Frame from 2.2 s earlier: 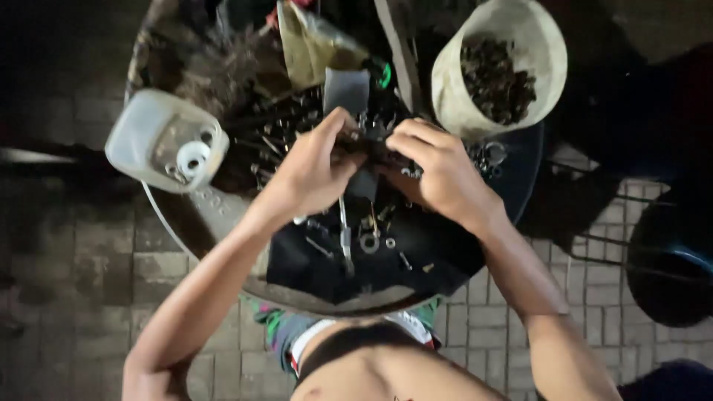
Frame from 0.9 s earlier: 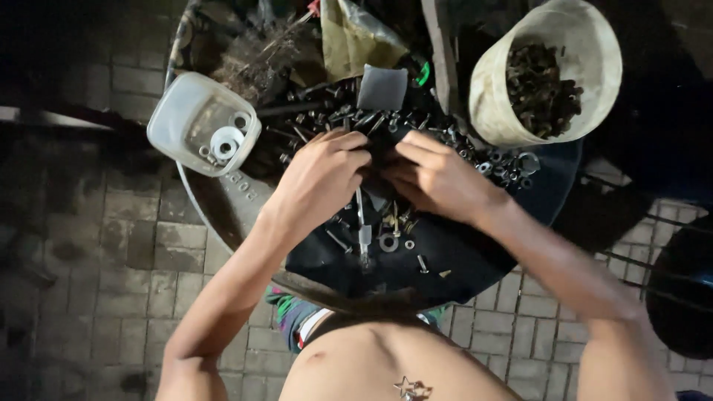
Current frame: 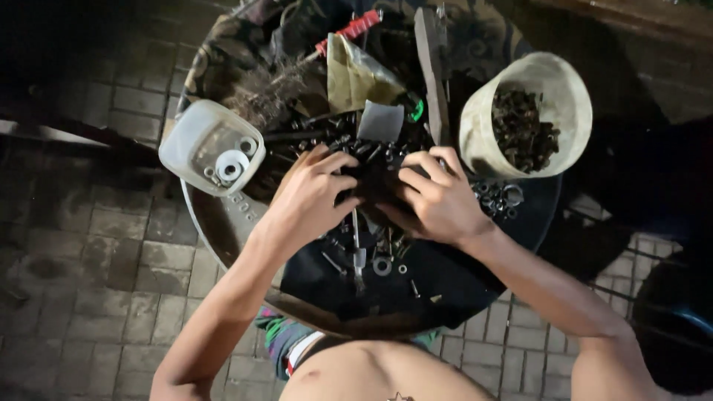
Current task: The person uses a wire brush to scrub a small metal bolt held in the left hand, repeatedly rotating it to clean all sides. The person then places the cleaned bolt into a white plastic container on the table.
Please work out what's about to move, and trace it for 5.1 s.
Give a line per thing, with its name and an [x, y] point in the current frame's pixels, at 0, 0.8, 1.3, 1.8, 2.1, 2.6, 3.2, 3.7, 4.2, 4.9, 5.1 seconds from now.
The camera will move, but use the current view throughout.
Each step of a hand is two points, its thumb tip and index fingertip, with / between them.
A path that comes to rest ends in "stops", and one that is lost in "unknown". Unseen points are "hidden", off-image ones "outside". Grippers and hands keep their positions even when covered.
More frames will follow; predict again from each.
left hand: [357, 201]/[354, 187] [345, 180]/[349, 174] [360, 182]/[352, 175] [355, 180]/[355, 175] [343, 178]/[354, 146] [346, 180]/[341, 166] [357, 178]/[363, 170] [357, 184]/[353, 168] [345, 184]/[342, 156] [354, 186]/[343, 156] [348, 183]/[345, 154]
right hand: [380, 204]/[398, 192] [383, 189]/[390, 191] [387, 196]/[397, 199] [387, 202]/[402, 206] [371, 217]/[385, 221] [377, 227]/[393, 232] [393, 203]/[401, 205] [392, 207]/[408, 209] [384, 203]/[390, 205] [374, 229]/[383, 227] [374, 225]/[386, 228]

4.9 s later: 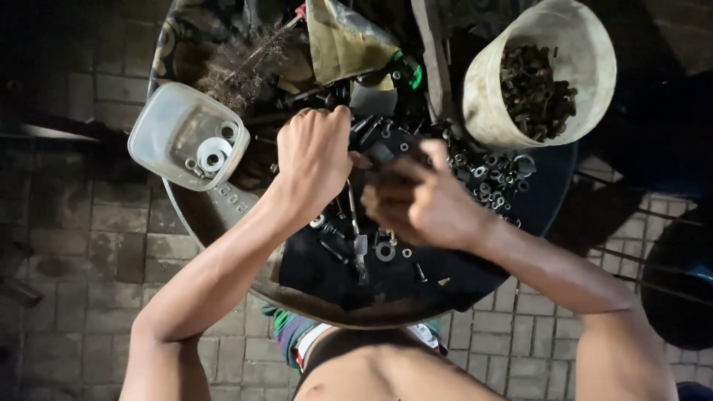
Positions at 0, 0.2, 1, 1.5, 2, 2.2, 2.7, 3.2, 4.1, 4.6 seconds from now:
silver metal bolt: hidden hidden hidden hidden hidden hidden hidden [378, 131] [373, 127] [359, 133]
left hand: [350, 166]/[336, 134] [343, 164]/[337, 132] [344, 163]/[336, 135] [349, 164]/[334, 136] [345, 163]/[338, 140] [339, 155]/[342, 141] [359, 164]/[344, 145] [367, 156]/[385, 125] [365, 145]/[375, 118] [358, 151]/[346, 144]
right hand: [373, 213]/[382, 211] [373, 210]/[386, 211] [368, 206]/[383, 208] [367, 210]/[382, 212] [374, 214]/[387, 210] [377, 202]/[391, 203] [358, 239]/[374, 196] [377, 232]/[389, 185] [401, 190]/[409, 189] [407, 187]/[416, 189]

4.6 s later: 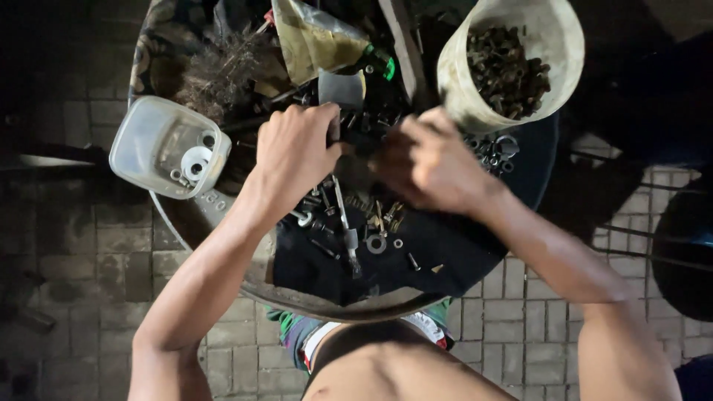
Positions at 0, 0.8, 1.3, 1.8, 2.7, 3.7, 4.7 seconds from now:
left hand: [337, 146]/[324, 140] [335, 148]/[322, 122] [332, 143]/[316, 133] stops
right hand: [386, 176]/[396, 177] [384, 164]/[391, 164] [382, 161]/[390, 158] [381, 161]/[390, 163] [367, 194]/[373, 192] stops

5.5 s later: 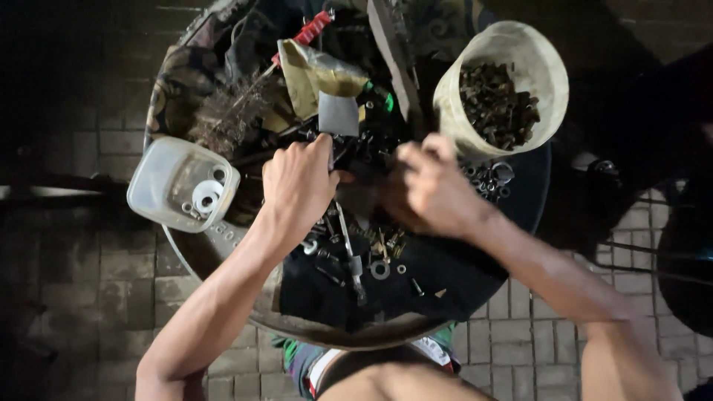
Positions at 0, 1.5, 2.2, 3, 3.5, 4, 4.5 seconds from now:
silver metal bolt: [332, 159] [333, 158] [335, 152] [338, 145] [347, 152] [356, 148] [356, 154]
folded dark sandpaper piece: [364, 192] [364, 187] [364, 189] [359, 177] [366, 178] stops
left hand: [334, 174]/[321, 169] [336, 171]/[319, 167] [331, 167]/[323, 165] [339, 157]/[329, 159] [342, 161]/[339, 157] [348, 153]/[361, 137] [349, 154]/[347, 150]
right hand: [398, 191]/[401, 194] [372, 189]/[376, 187] [366, 194]/[377, 193] [365, 200]/[374, 195] [364, 209]/[377, 206] [366, 202]/[376, 202] [367, 201]/[375, 202]

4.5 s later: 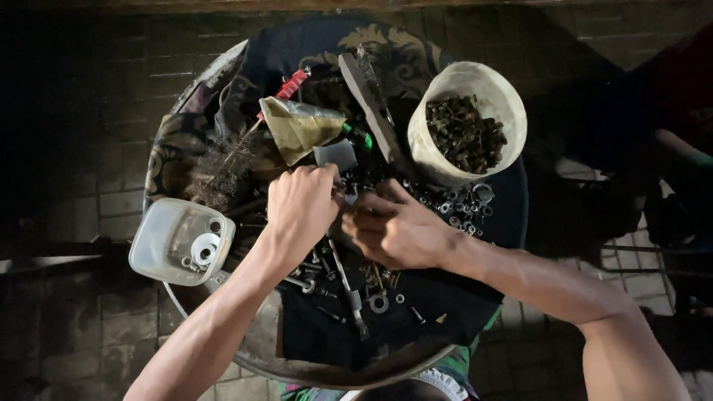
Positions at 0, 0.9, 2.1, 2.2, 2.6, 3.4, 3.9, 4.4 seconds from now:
silver metal bolt: [340, 193] [323, 187] [322, 184] [324, 190] [321, 184] [323, 187] [327, 190] hidden
folded dark sandpaper piece: [350, 212] [343, 213] [338, 213] [337, 217] [334, 210] [341, 211] [344, 213] [343, 233]
left hand: [333, 193]/[331, 190] [326, 198]/[318, 192] [324, 197]/[315, 194] [324, 204]/[317, 200] [322, 196]/[310, 195] [325, 197]/[315, 191] [328, 201]/[318, 190] [311, 238]/[323, 234]
right hand: [350, 237]/[359, 237] [352, 217]/[360, 218] [346, 234]/[352, 234] [345, 221]/[350, 219] [339, 219]/[340, 216] [342, 239]/[359, 243] [348, 246]/[362, 244] [339, 235]/[346, 231]

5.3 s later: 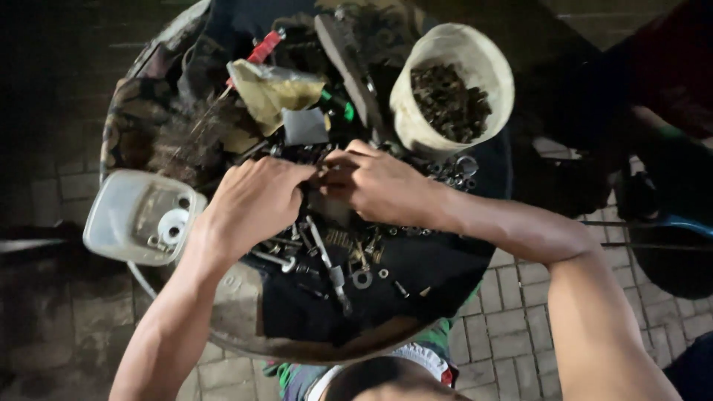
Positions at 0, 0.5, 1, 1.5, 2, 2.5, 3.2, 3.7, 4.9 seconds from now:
silver metal bolt: hidden hidden hidden hidden hidden hidden hidden [293, 118] [311, 116]
folded dark sandpaper piece: [332, 195] [326, 193] [323, 193] [324, 195] [322, 189] [323, 189] [337, 200] [339, 196] [334, 93]
left hand: [289, 186]/[308, 183] [284, 175]/[315, 168] [275, 165]/[307, 147] [303, 173]/[297, 120] [296, 162]/[285, 134] [308, 165]/[287, 148] [307, 171]/[295, 165] [292, 124]/[294, 117] [304, 130]/[307, 110]
right hand: [339, 199]/[331, 194] [323, 188]/[331, 189] [313, 178]/[323, 180] [331, 206]/[348, 186] [329, 189]/[323, 172] [338, 182]/[351, 181] [379, 209]/[389, 197] [340, 220]/[323, 165] [332, 126]/[326, 124]

